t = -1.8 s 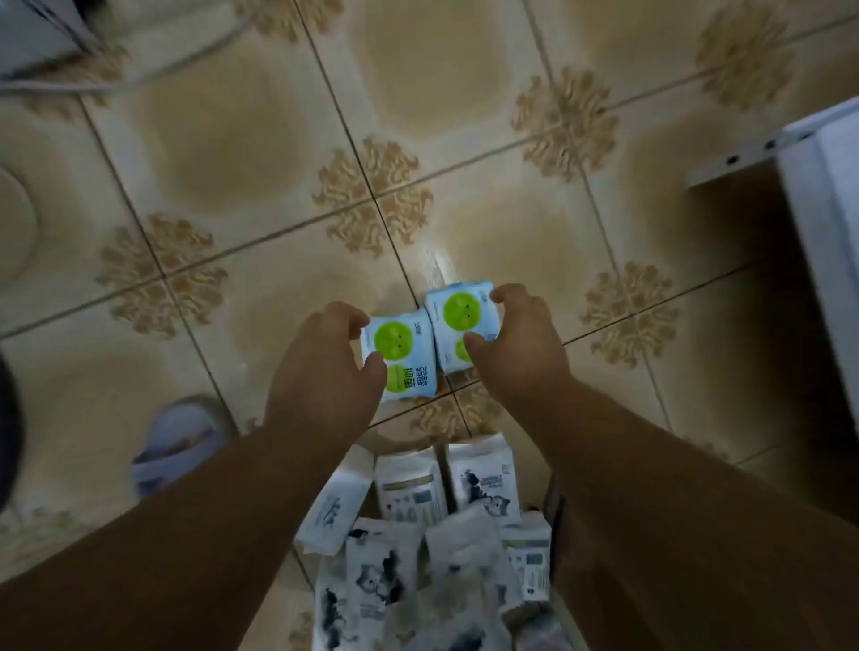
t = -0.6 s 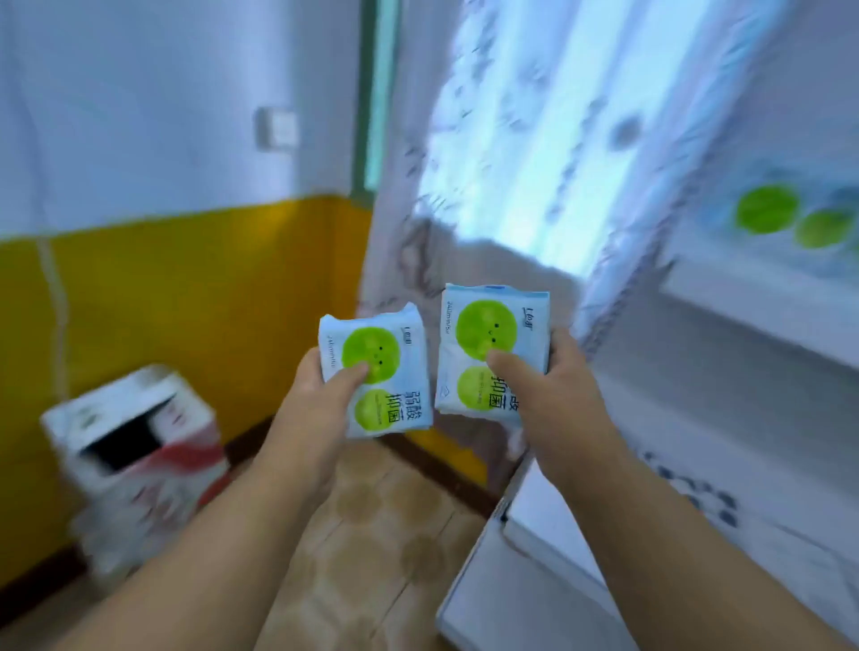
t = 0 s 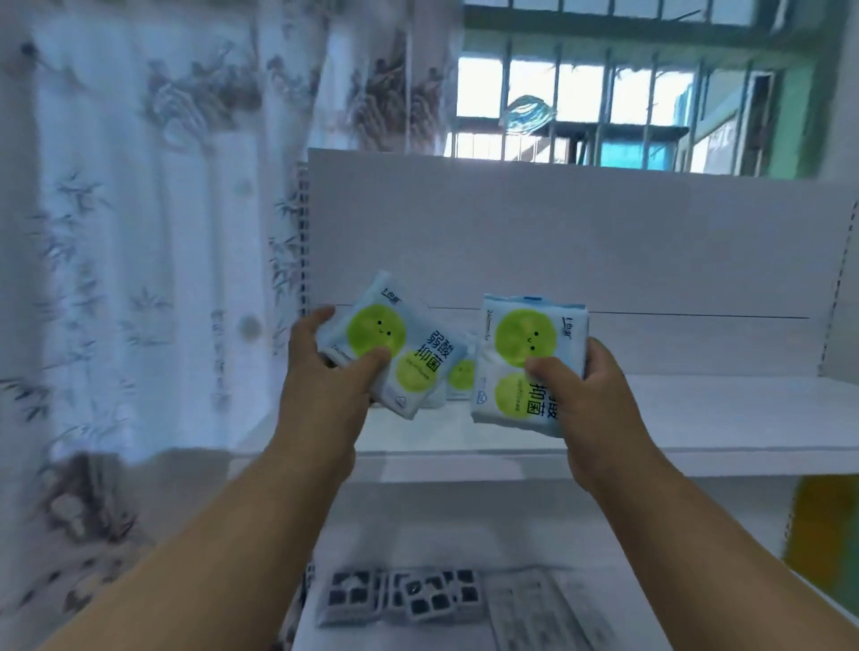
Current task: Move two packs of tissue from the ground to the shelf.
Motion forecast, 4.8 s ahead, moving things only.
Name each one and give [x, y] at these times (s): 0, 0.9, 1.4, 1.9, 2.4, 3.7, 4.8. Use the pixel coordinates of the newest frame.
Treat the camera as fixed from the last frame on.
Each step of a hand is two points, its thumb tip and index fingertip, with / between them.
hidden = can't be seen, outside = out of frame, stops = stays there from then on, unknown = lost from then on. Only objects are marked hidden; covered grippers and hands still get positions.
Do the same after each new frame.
blue tissue pack with green smiley: [396, 344] [476, 378] [490, 378] stops
blue tissue pack with green smiley: [529, 362] [553, 376] stops
left hand: [391, 349]/[358, 321] [471, 375]/[455, 377] [515, 373]/[506, 362] [589, 526]/[604, 491] outside outside outside
right hand: [528, 365]/[540, 349] [550, 372]/[539, 346] [528, 358]/[534, 328] [644, 504]/[680, 470] outside outside unknown

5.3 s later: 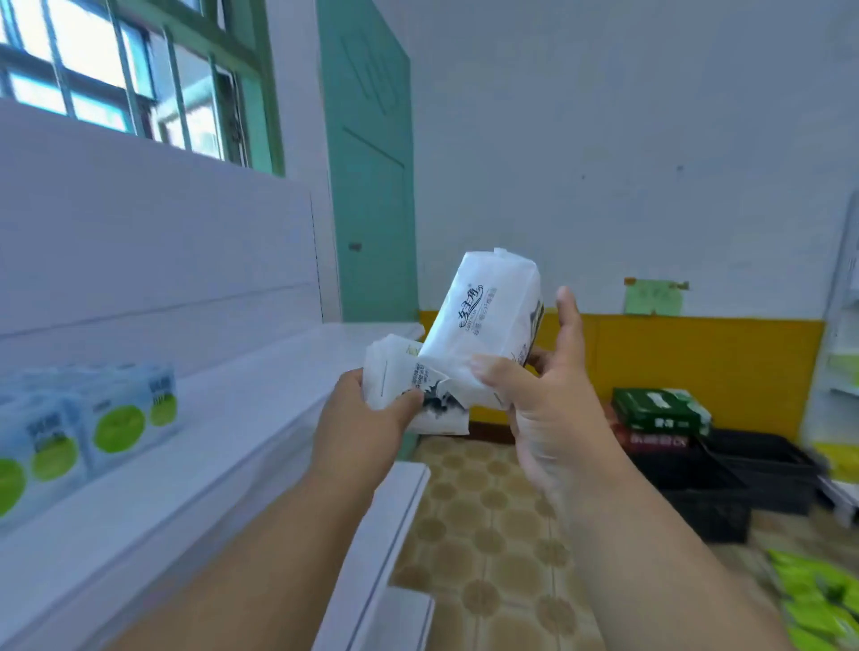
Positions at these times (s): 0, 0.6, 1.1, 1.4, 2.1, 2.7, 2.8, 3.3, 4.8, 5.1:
white tissue pack with cat drawing: [413, 385] [275, 306] [214, 347] [214, 342] [187, 347] [174, 355] stops
white tissue pack with cat drawing: [483, 322] [345, 265] [272, 313] [249, 332] [208, 350] [213, 343] stops
left hand: [416, 384]/[386, 372] [269, 316]/[242, 305] [202, 365]/[159, 362] [193, 357]/[176, 317] [189, 368]/[160, 333] [229, 343]/[223, 324] [246, 333]/[242, 313] [418, 404]/[422, 381] outside outside
right hand: [466, 374]/[555, 278] [323, 273]/[367, 250] [267, 310]/[287, 306] [240, 318]/[263, 319] [212, 343]/[231, 336] [243, 335]/[258, 306] [268, 320]/[278, 288] [446, 396]/[456, 364] outside outside

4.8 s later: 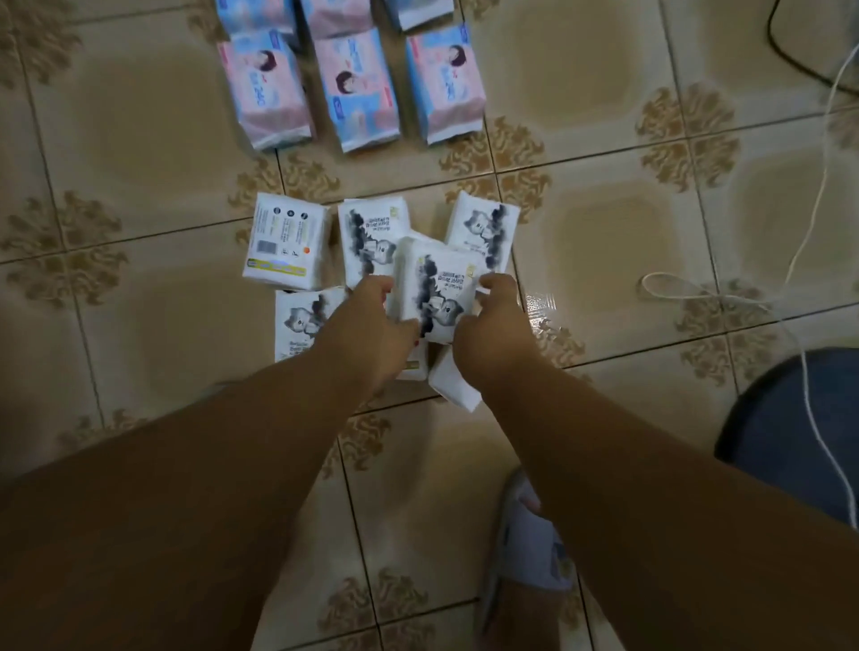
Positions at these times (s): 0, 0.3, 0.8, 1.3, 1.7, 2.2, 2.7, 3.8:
white tissue pack with cat drawing: [438, 287] [389, 279] [346, 216] hidden hidden hidden hidden hidden
white tissue pack with cat drawing: [483, 232] [483, 232] [456, 196] hidden hidden hidden hidden hidden
left hand: [421, 318]/[398, 281] [389, 263]/[361, 264] [344, 196]/[314, 204] unknown
right hand: [466, 321]/[473, 284] [455, 289]/[450, 267] [430, 228]/[518, 140] unknown

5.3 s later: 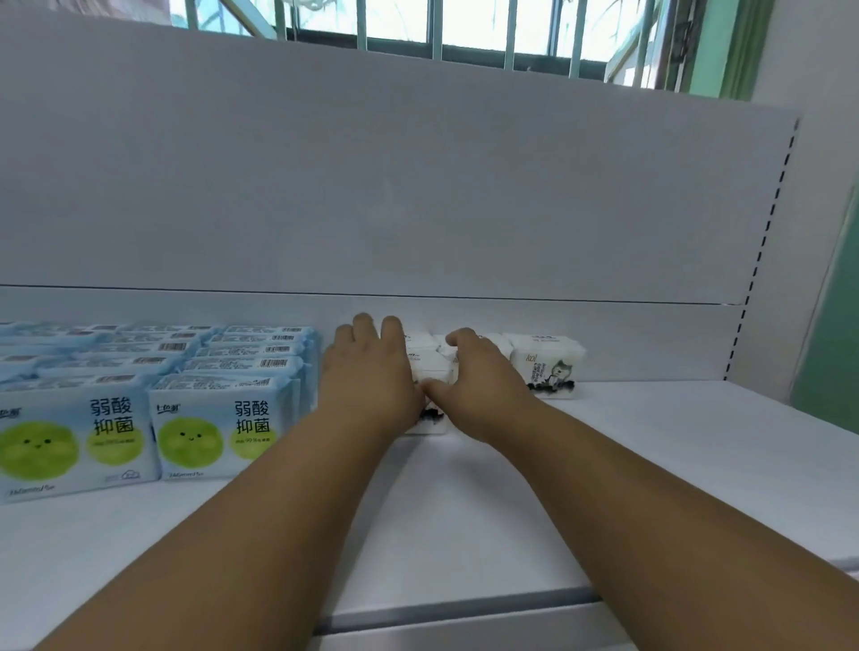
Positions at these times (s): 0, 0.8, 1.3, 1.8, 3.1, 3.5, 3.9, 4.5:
left hand: [417, 378]/[393, 321] outside unknown
right hand: [426, 377]/[447, 334] outside unknown

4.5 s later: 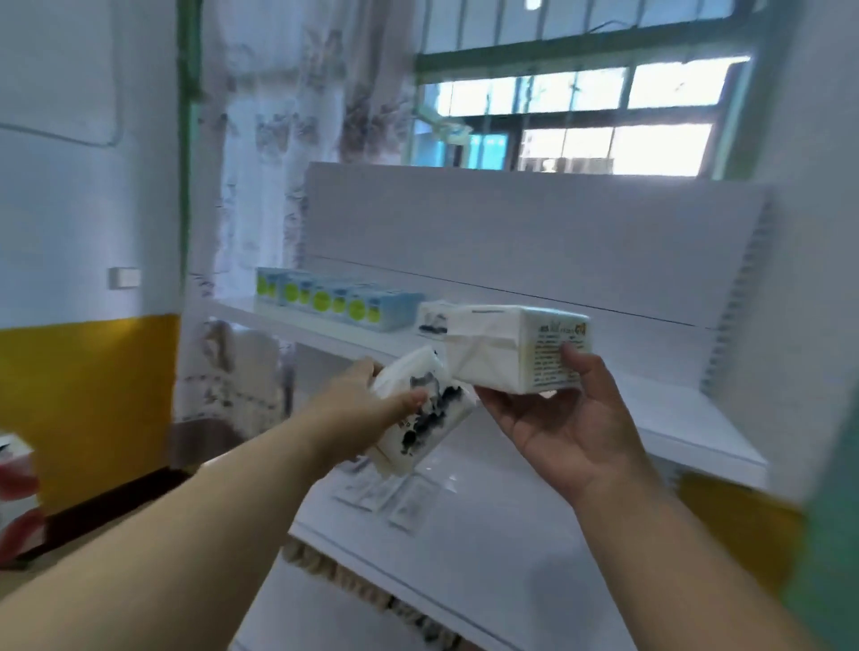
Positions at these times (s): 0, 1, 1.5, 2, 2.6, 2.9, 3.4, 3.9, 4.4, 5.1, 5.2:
white tissue pack with cat drawing: [421, 407] [492, 343] [494, 340] [499, 340] [488, 323] stops
white tissue pack with cat drawing: [517, 348] [546, 354] [544, 352] [529, 340] [544, 336] stops
left hand: [430, 391]/[399, 385] [494, 334]/[493, 315] [493, 328]/[502, 308] [486, 329]/[507, 311] [484, 325]/[482, 304] [415, 405]/[405, 379] outside outside outside outside outside
right hand: [552, 345]/[527, 337] [554, 355]/[566, 340] [571, 359]/[570, 351] [529, 339]/[553, 325] [508, 336]/[522, 313] [448, 395]/[452, 366] outside outside outside outside outside

